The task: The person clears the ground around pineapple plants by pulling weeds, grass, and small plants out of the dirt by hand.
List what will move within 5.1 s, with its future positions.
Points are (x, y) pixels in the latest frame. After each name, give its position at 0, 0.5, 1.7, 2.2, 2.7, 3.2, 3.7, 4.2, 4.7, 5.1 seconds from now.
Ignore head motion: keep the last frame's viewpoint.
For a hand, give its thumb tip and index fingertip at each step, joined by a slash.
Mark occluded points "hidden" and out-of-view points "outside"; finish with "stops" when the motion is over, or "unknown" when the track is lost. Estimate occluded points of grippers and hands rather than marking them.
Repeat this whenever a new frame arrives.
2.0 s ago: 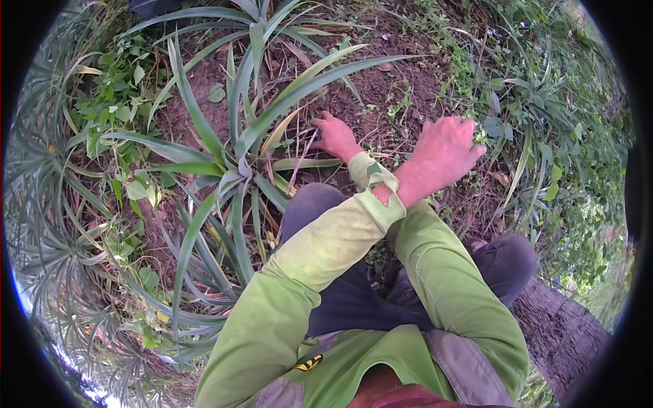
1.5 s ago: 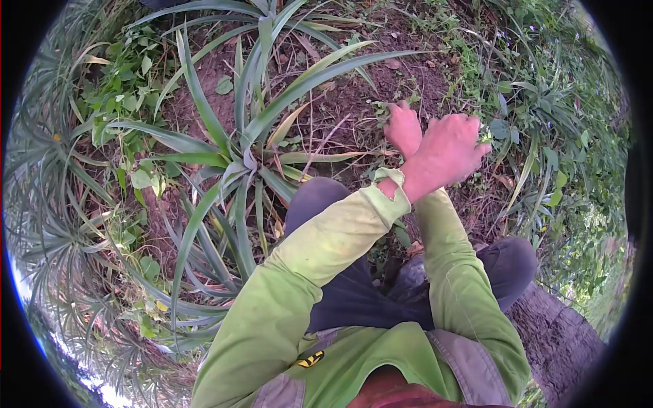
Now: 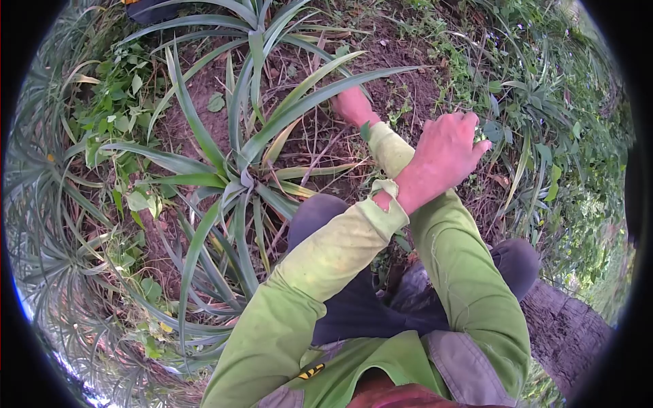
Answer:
left hand: (485, 145)/(470, 127) (485, 140)/(470, 124) (486, 140)/(470, 125) (491, 149)/(477, 130) (496, 156)/(482, 132) (498, 161)/(486, 140) (496, 162)/(483, 141) (493, 159)/(479, 136) (486, 187)/(477, 168) (480, 189)/(473, 169)
right hand: (326, 97)/(330, 95) (330, 94)/(335, 86) (357, 100)/(354, 94) (388, 131)/(392, 129) (395, 112)/(397, 106) (382, 185)/(371, 174) (397, 257)/(387, 253) (400, 158)/(402, 157) (443, 114)/(444, 101) (441, 108)/(442, 110)

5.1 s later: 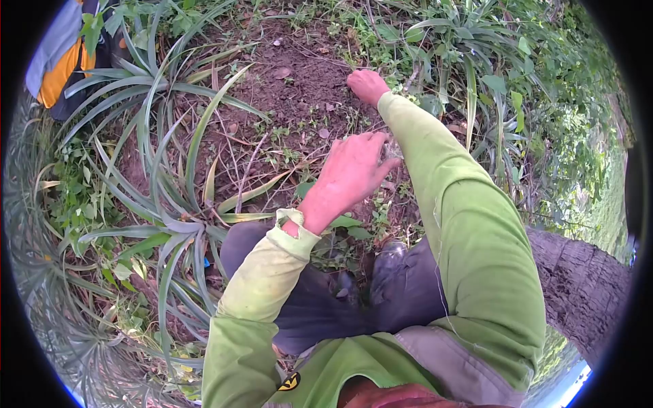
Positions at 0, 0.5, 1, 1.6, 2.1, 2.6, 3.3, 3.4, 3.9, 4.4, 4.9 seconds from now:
left hand: (396, 162)/(382, 142) (363, 130)/(350, 113) (350, 131)/(335, 116) (345, 129)/(329, 113) (336, 124)/(321, 108) (332, 123)/(319, 108) (338, 124)/(324, 107) (339, 123)/(325, 107) (342, 130)/(325, 113) stops
right hand: (354, 83)/(356, 84) (365, 163)/(368, 157) (353, 142)/(352, 139) (337, 144)/(341, 133) (332, 153)/(331, 132) (345, 205)/(349, 187) (353, 198)/(361, 188) (338, 174)/(347, 163) (326, 177)/(328, 174) (318, 195)/(324, 183) (349, 159)/(358, 148)

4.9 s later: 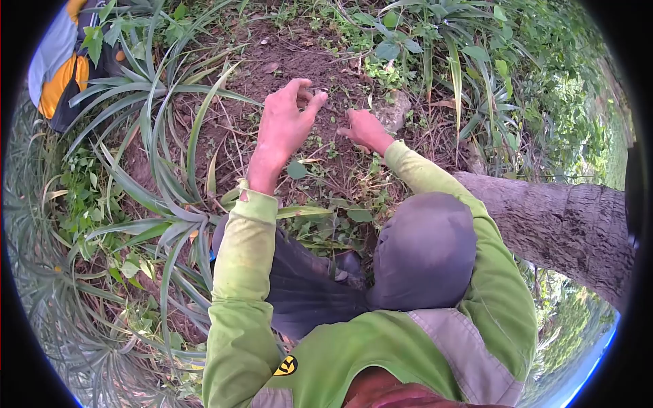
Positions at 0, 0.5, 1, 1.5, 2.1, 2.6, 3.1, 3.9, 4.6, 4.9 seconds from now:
left hand: (324, 96)/(308, 84) (323, 96)/(308, 84) (327, 100)/(312, 89) (331, 98)/(317, 85) (338, 101)/(325, 88) (344, 101)/(330, 89) (346, 102)/(333, 91) (351, 100)/(339, 87) (354, 100)/(342, 88) (350, 102)/(337, 92)
right hand: (341, 137)/(349, 127) (343, 160)/(345, 147) (383, 124)/(389, 116) (379, 129)/(384, 126) (375, 131)/(375, 131) (382, 96)/(383, 96) (369, 79)/(369, 77) (358, 86)/(366, 77) (352, 135)/(354, 120) (357, 72)/(363, 59)

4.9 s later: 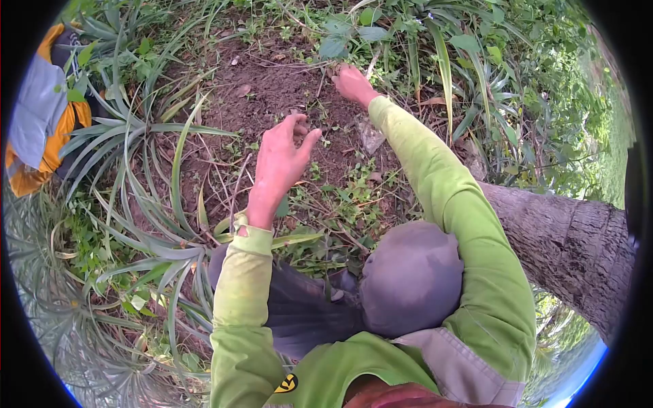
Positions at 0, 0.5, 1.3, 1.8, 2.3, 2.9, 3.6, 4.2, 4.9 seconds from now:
broad-leaved weed: (337, 45) (316, 11) (320, 33) hidden hidden hidden hidden hidden hidden
thin dry twig: hidden hidden hidden hidden (423, 172) (418, 161) (449, 256) hidden hidden
pale curved branch: (373, 61) (373, 61) (373, 61) (373, 61) (373, 61) (373, 61) (373, 61) (373, 61) (393, 60)
left hand: (318, 133)/(304, 121) (326, 137)/(313, 121) (330, 135)/(318, 119) (336, 144)/(323, 126) (341, 141)/(326, 123) (342, 140)/(327, 122) (342, 136)/(330, 120) (334, 127)/(321, 112) (340, 126)/(329, 110)
right hand: (333, 83)/(339, 67) (328, 46)/(329, 51) (301, 105)/(305, 114) (438, 277)/(440, 278) (418, 207)/(421, 204) (417, 174)/(419, 173) (442, 294)/(443, 281) (368, 75)/(381, 75) (420, 105)/(419, 112)

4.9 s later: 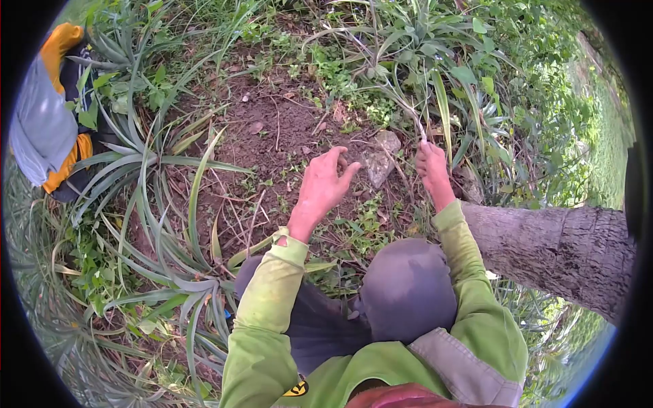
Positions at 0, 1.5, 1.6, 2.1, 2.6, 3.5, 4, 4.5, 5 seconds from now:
thin forked dry branch: (327, 73) (327, 73) (327, 73) (327, 73) (327, 73) (324, 49) (362, 57) (435, 85) (485, 115)
dark brown stick: hidden hidden hidden hidden hidden hidden hidden (483, 61) (538, 94)
left hand: (356, 165)/(345, 151) (361, 145)/(351, 136) (358, 145)/(348, 137) (351, 144)/(342, 136) (324, 135)/(317, 128) (316, 140)/(313, 131) (319, 142)/(316, 132) (320, 145)/(317, 135) (317, 147)/(315, 138)

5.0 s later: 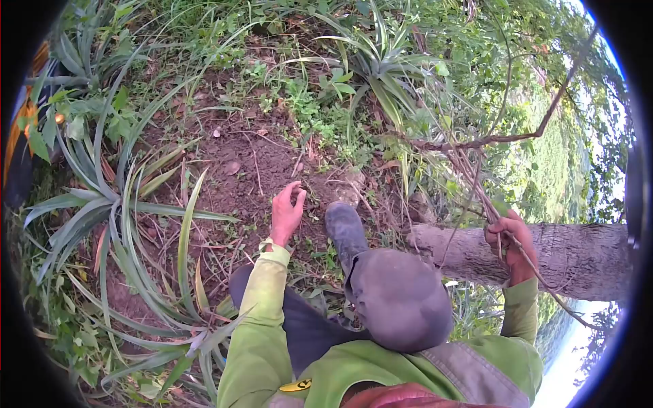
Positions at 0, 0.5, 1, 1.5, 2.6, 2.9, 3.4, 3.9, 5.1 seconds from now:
thin forked dry branch: (480, 194) (602, 187) (563, 134) (531, 125) hidden hidden hidden hidden hidden
dark brown stick: (495, 140) (488, 156) (449, 171) (449, 171) (491, 110) (522, 103) hidden hidden hidden
handful of grass and weeds: hidden hidden hidden hidden hidden hidden hidden (386, 136) (358, 172)
right hand: (494, 222)/(499, 217) (605, 209)/(599, 205) (592, 123)/(589, 126) (547, 111)/(553, 123) (489, 116)/(496, 117) (522, 95)/(529, 90) (382, 156)/(385, 146) (382, 145)/(384, 135) (364, 190)/(366, 202)

